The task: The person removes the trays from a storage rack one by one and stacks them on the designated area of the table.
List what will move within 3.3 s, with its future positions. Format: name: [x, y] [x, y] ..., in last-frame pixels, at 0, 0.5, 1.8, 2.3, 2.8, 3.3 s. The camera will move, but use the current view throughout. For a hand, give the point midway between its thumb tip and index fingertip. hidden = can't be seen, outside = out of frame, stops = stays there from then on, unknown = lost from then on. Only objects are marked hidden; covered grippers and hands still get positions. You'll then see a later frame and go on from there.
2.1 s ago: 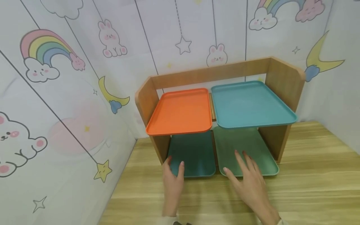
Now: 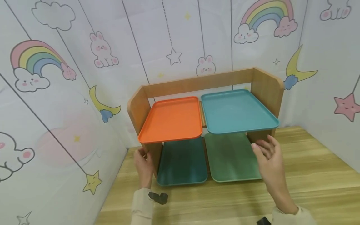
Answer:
light blue tray: [236, 111] [236, 111] [239, 113] [241, 113] [243, 116] [243, 120]
right hand: [256, 139] [268, 128] [269, 124] [277, 126] [280, 129] [283, 131]

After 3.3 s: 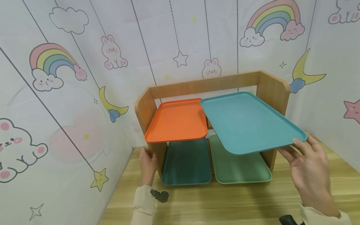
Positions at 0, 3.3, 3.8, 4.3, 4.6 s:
light blue tray: [247, 121] hidden hidden [223, 188] [224, 193]

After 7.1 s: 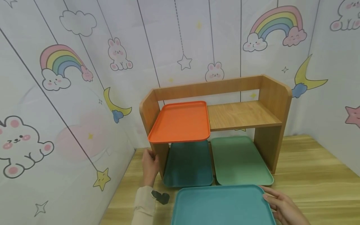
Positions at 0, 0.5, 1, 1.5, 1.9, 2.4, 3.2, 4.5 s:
light blue tray: [224, 214] [223, 215] [221, 216] [220, 219] [219, 220] [218, 220] stops

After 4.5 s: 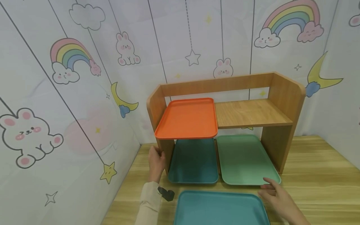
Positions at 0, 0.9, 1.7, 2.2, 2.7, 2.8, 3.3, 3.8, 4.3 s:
orange tray: [188, 118] [188, 118] [188, 118] [188, 118] [188, 117] [188, 118] [189, 120] [193, 123] [198, 123]
right hand: [256, 182] [240, 151] [221, 136] [211, 130] [209, 128] [209, 127] [213, 130] [221, 133] [229, 136]

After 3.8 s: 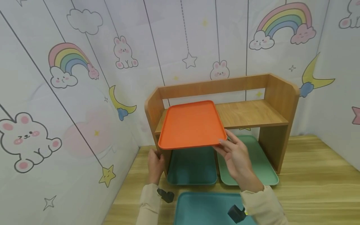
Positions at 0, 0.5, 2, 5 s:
orange tray: [191, 124] [196, 124] [209, 142] hidden
right hand: [219, 133] [227, 135] [256, 143] unknown

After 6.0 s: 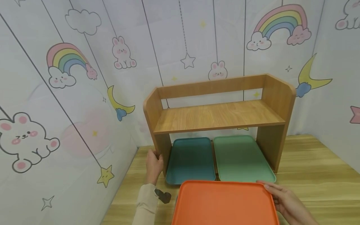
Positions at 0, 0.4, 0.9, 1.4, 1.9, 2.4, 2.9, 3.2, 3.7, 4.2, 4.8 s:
orange tray: [226, 212] [223, 215] [222, 216] [222, 218] stops
right hand: [258, 182] [253, 185] [249, 188] [250, 192] [250, 193] [250, 192] [249, 193] [249, 193] [252, 191] [263, 188] [263, 182]

